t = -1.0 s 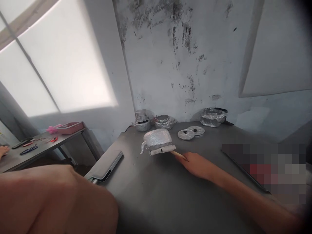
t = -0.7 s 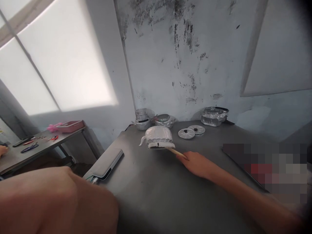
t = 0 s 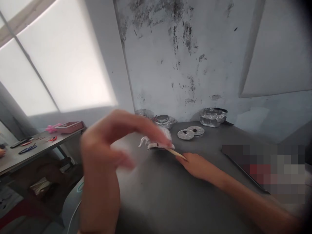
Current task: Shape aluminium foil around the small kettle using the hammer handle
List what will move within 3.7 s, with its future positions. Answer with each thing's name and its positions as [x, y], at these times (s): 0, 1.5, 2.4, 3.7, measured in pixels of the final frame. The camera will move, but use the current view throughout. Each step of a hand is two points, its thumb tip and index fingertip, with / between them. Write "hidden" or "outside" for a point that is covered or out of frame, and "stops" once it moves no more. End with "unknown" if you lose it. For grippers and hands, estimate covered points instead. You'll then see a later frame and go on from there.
wooden-handled hammer: [181, 156] [177, 156] [177, 156] [183, 166]
left hand: [148, 137]/[158, 124] [169, 127]/[161, 125] [166, 139]/[164, 125] [170, 146]/[164, 125]
right hand: [177, 155]/[183, 165] [177, 157]/[176, 161] [176, 154]/[169, 146] [171, 158]/[177, 166]

